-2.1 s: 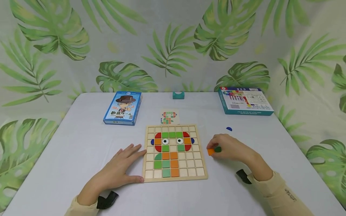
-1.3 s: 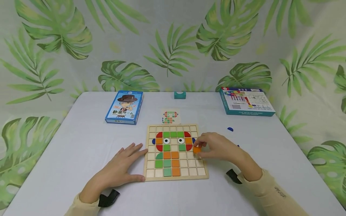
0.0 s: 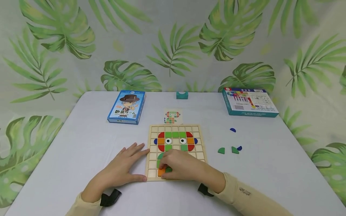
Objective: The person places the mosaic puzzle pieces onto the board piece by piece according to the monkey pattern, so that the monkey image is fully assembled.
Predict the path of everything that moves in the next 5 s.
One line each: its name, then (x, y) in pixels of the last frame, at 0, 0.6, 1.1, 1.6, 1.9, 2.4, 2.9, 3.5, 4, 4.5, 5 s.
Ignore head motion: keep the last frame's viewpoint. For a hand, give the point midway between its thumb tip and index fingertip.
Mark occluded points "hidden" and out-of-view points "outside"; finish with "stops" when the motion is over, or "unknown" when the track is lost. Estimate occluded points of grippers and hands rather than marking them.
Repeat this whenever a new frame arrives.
green quarter-circle tile: (222, 151) (222, 151) (222, 151) (222, 151) (222, 151) (222, 151) (222, 151) (221, 150) (221, 150) (211, 149) (195, 155)
right hand: (163, 174) (162, 174) (162, 175) (162, 175) (162, 174) (189, 156) (219, 148) (223, 151) (221, 151) (212, 150) (196, 157)

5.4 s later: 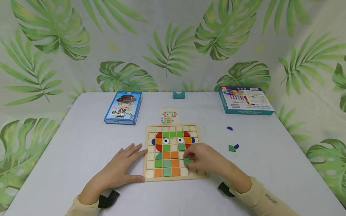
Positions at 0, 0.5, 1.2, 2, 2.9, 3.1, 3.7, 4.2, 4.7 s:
green quarter-circle tile: (232, 148) (232, 148) (232, 148) (232, 148) (223, 148) (220, 147) (218, 146) (217, 145) (210, 145)
right hand: (188, 161) (186, 163) (183, 163) (224, 149) (222, 150) (219, 149) (219, 146) (219, 148) (212, 147)

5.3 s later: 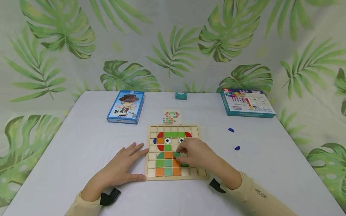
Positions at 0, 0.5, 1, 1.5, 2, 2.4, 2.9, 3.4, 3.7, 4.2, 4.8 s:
green quarter-circle tile: (177, 155) (158, 167) (152, 171) stops
blue semicircle tile: (231, 130) (231, 130) (231, 130) (231, 130) (231, 130) (231, 130) (231, 130) (231, 132) (229, 133) (228, 132) (206, 135)
right hand: (180, 157) (161, 168) (155, 174) (156, 173) (157, 173) (184, 150) (226, 130) (229, 133) (229, 135) (227, 134) (207, 136)

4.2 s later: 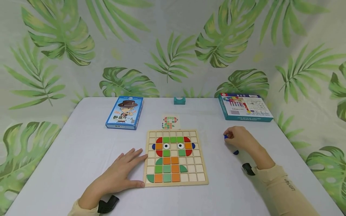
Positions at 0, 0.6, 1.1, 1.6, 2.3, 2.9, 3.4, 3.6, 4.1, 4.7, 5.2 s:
blue semicircle tile: (226, 136) (205, 139) (178, 151) (156, 163) (149, 169) stops
blue semicircle tile: (236, 152) (236, 152) (236, 152) (236, 152) (236, 152) (236, 152) (236, 152) (236, 152) (236, 151) (236, 150) (230, 147)
right hand: (225, 138) (206, 141) (179, 152) (157, 165) (151, 169) (153, 167) (176, 153) (196, 147) (231, 146) (236, 152) (227, 149)

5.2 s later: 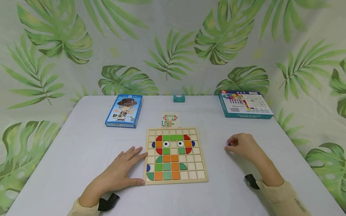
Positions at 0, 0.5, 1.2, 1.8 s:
blue semicircle tile: (229, 145) (197, 142) (163, 150) (151, 157)
right hand: (227, 147) (196, 143) (162, 152) (151, 159)

